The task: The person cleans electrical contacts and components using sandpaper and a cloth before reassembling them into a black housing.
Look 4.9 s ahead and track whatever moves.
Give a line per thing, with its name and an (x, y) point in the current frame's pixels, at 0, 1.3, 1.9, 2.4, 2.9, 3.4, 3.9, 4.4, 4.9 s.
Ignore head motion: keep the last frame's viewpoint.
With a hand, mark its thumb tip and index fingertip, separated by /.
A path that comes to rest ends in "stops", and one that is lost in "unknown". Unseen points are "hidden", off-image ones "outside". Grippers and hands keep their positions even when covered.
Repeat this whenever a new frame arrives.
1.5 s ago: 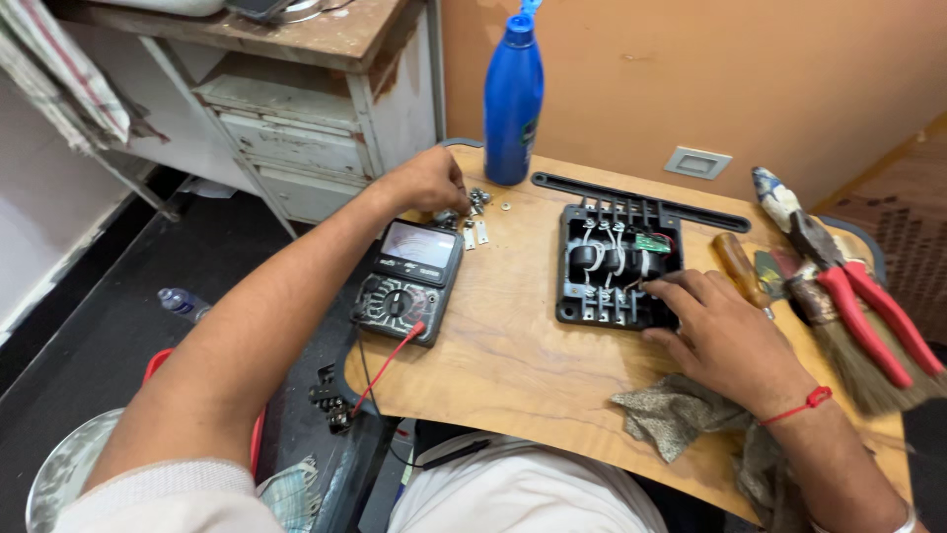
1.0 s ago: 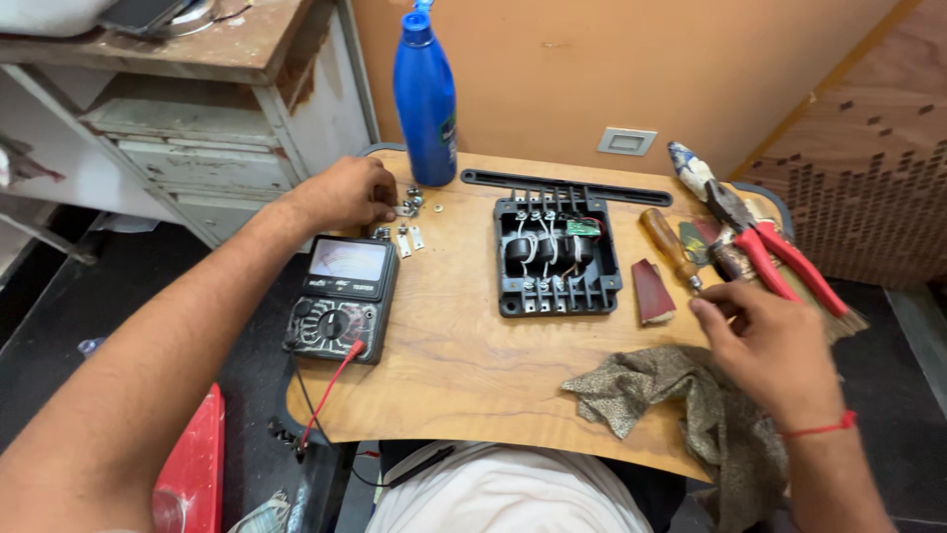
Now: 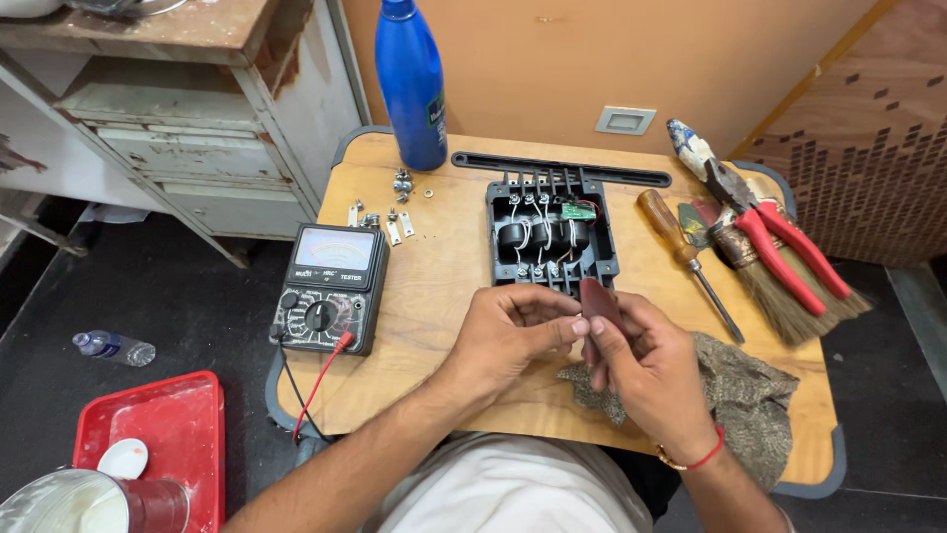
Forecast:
small flat metal contact strip: (580, 317) (593, 300) (621, 301) (634, 297) (631, 300) (604, 300) hidden hidden hidden
dark red sandpaper piece: (598, 308) (609, 299) (657, 274) (669, 269) (656, 278) (613, 325) (609, 308) (611, 296) (600, 301)
left hand: (578, 329)/(580, 315) (588, 307)/(599, 300) (607, 306)/(617, 301) (619, 309)/(629, 303) (620, 313)/(629, 311) (600, 304)/(601, 311) (593, 307)/(597, 311) (596, 310)/(610, 299) (594, 308)/(606, 297)
right hand: (596, 323)/(588, 298) (611, 296)/(625, 266) (644, 280)/(665, 249) (662, 280)/(684, 250) (655, 283)/(661, 256) (627, 308)/(628, 282) (619, 305)/(618, 277) (622, 290)/(616, 264) (610, 300)/(609, 273)

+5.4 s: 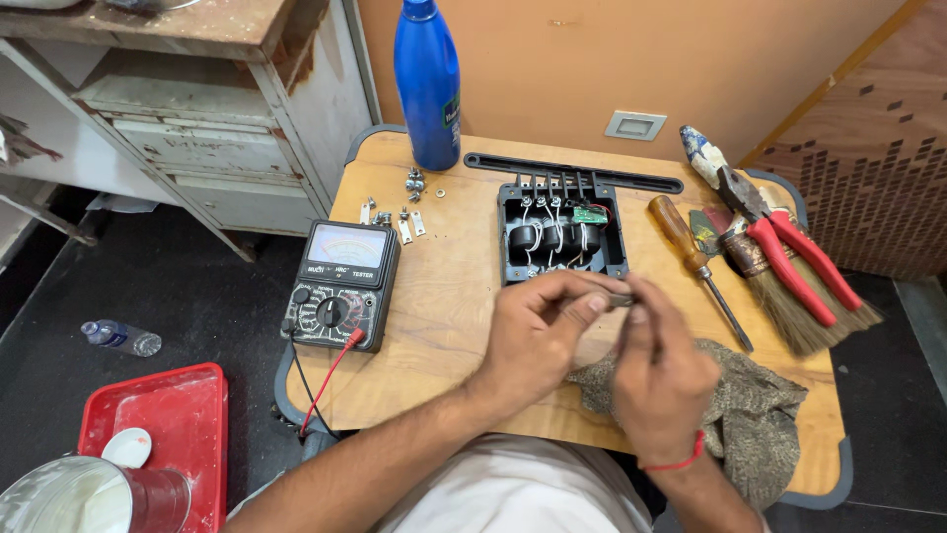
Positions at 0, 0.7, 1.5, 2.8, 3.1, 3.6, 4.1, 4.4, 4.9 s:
small flat metal contact strip: (620, 299) hidden hidden (617, 316) (619, 317) (624, 320) (601, 291) (591, 296) (583, 292)
dark red sandpaper piece: (627, 314) (615, 293) (613, 291) (644, 280) (621, 292) (757, 245) (623, 276) (609, 281) (650, 268)
left hand: (602, 303)/(616, 299) (593, 309)/(600, 315) (596, 312)/(601, 314) (601, 316)/(610, 315) (603, 317)/(612, 314) (599, 324)/(602, 330) (603, 321)/(604, 318) (597, 327)/(594, 321) (561, 286)/(569, 295)
right hand: (643, 300)/(642, 273) (622, 298)/(638, 277) (620, 309)/(632, 293) (640, 285)/(645, 275) (641, 294)/(649, 284) (761, 241)/(760, 221) (623, 296)/(620, 291) (610, 306)/(604, 299) (645, 293)/(642, 264)

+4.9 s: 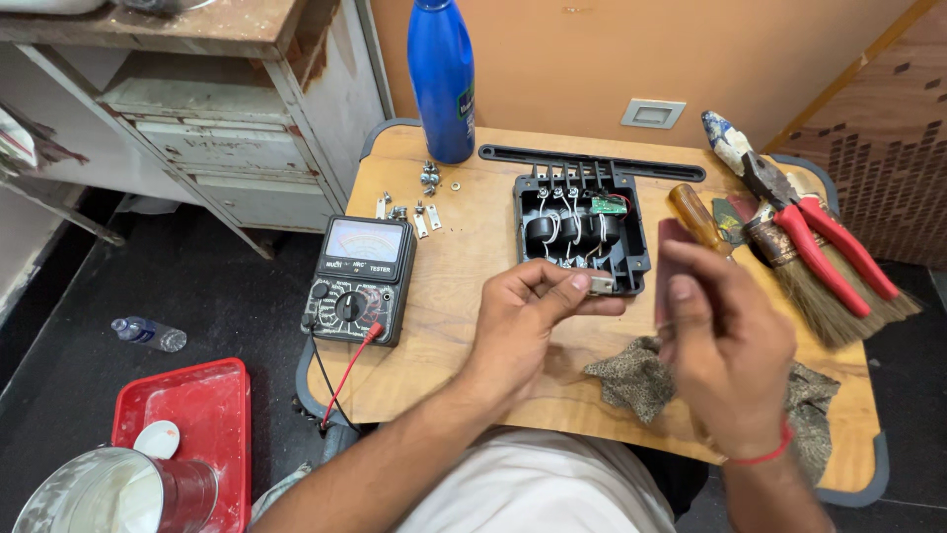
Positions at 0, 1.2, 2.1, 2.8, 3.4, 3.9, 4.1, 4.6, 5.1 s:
small flat metal contact strip: (601, 284) hidden hidden (618, 308) hidden hidden hidden (619, 291) hidden
dark red sandpaper piece: (670, 259) (628, 272) (628, 274) (645, 285) (630, 300) (623, 281) (638, 258) (644, 259) (641, 265)
left hand: (578, 279)/(586, 288) (601, 294)/(609, 297) (597, 293)/(602, 300) (597, 303)/(605, 302) (611, 324)/(607, 304) (595, 308)/(597, 291) (604, 320)/(605, 302) (598, 295)/(602, 281) (594, 289)/(608, 283)
right hand: (666, 285)/(662, 255) (630, 286)/(631, 263) (619, 295)/(616, 269) (641, 316)/(637, 307) (643, 324)/(634, 300) (622, 315)/(616, 287) (640, 279)/(633, 254) (643, 292)/(640, 260) (635, 295)/(639, 254)

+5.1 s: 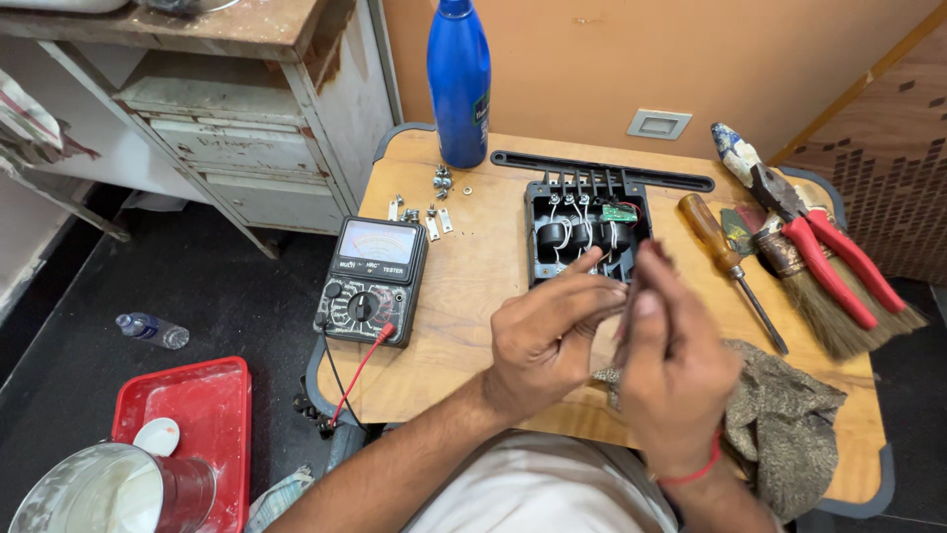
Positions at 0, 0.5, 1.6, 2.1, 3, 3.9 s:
dark red sandpaper piece: (647, 274) (650, 261) (649, 266) (634, 272) (664, 282) (665, 265)
left hand: (600, 296)/(614, 291) (607, 305)/(617, 297) (598, 301)/(613, 298) (595, 302)/(609, 301) (615, 319)/(626, 313) (614, 314)/(621, 310)
right hand: (641, 303)/(645, 263) (650, 291)/(654, 254) (651, 297)/(646, 260) (640, 293)/(632, 264) (669, 302)/(658, 308) (645, 295)/(649, 270)

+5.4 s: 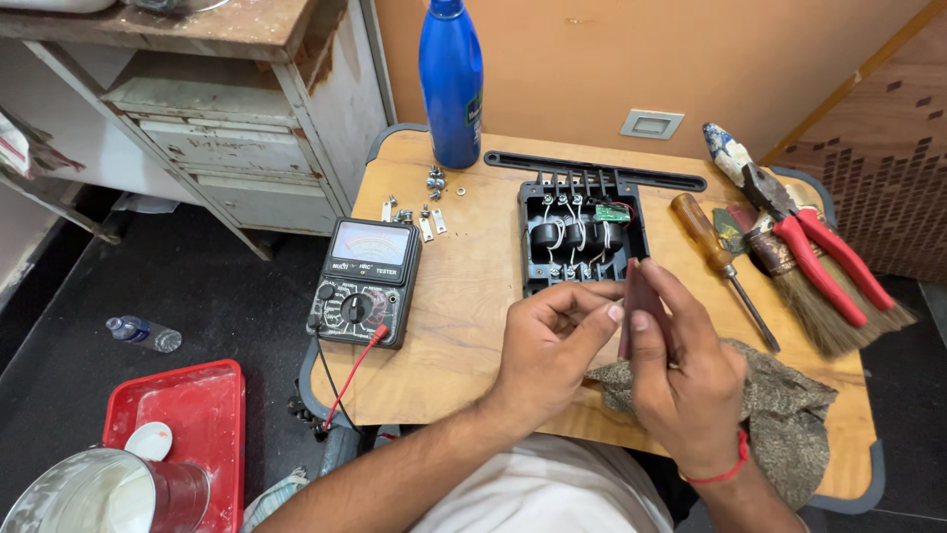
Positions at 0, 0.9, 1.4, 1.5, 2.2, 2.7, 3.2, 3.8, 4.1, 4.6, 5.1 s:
small flat metal contact strip: hidden hidden hidden (627, 316) hidden hidden (648, 329) (660, 327) (638, 320) hidden hidden
dark red sandpaper piece: (639, 296) (634, 300) (627, 301) (644, 290) (629, 292) (634, 294) (707, 264) (675, 293) (668, 286) (654, 287) (664, 270)
left hand: (615, 311)/(622, 319) (613, 327)/(610, 327) (612, 316)/(613, 319) (613, 319)/(619, 320) (616, 323)/(617, 334) (620, 322)/(618, 330) (623, 338)/(619, 345) (632, 345)/(632, 311) (626, 332)/(627, 317) (618, 329)/(615, 315) (614, 329)/(615, 321)
right hand: (651, 310)/(668, 262) (633, 313)/(639, 272) (641, 311)/(644, 271) (650, 306)/(649, 271) (640, 310)/(640, 273) (642, 314)/(645, 280) (706, 262)/(713, 228) (674, 330)/(678, 312) (674, 320)/(670, 304) (640, 318)/(641, 294) (649, 299)/(651, 281)

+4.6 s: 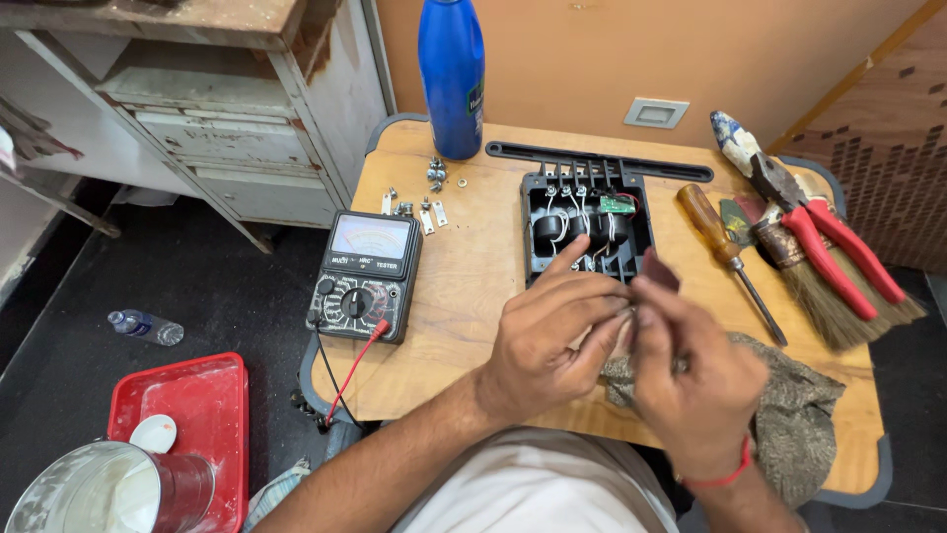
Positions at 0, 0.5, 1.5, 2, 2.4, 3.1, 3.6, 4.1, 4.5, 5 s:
small flat metal contact strip: hidden hidden (632, 299) (623, 296) (628, 312) (621, 305) (625, 317) (628, 329) (647, 328) (646, 319)
dark red sandpaper piece: (657, 275) (668, 258) (674, 268) (663, 270) (670, 267) (663, 268) (653, 288) (675, 262) (683, 252) (691, 275)
left hand: (620, 318)/(618, 305) (616, 319)/(618, 311) (612, 299)/(624, 296) (613, 299)/(618, 295) (617, 310)/(626, 312) (600, 307)/(614, 305) (606, 312)/(616, 310) (613, 321)/(625, 323) (614, 328)/(627, 330) (628, 328)/(632, 316)
right hand: (643, 307)/(644, 282) (652, 288)/(655, 269) (663, 298)/(661, 278) (650, 307)/(650, 277) (655, 298)/(653, 272) (646, 293)/(645, 273) (638, 307)/(638, 284) (660, 292)/(659, 266) (678, 270)/(674, 244) (647, 406)/(657, 354)

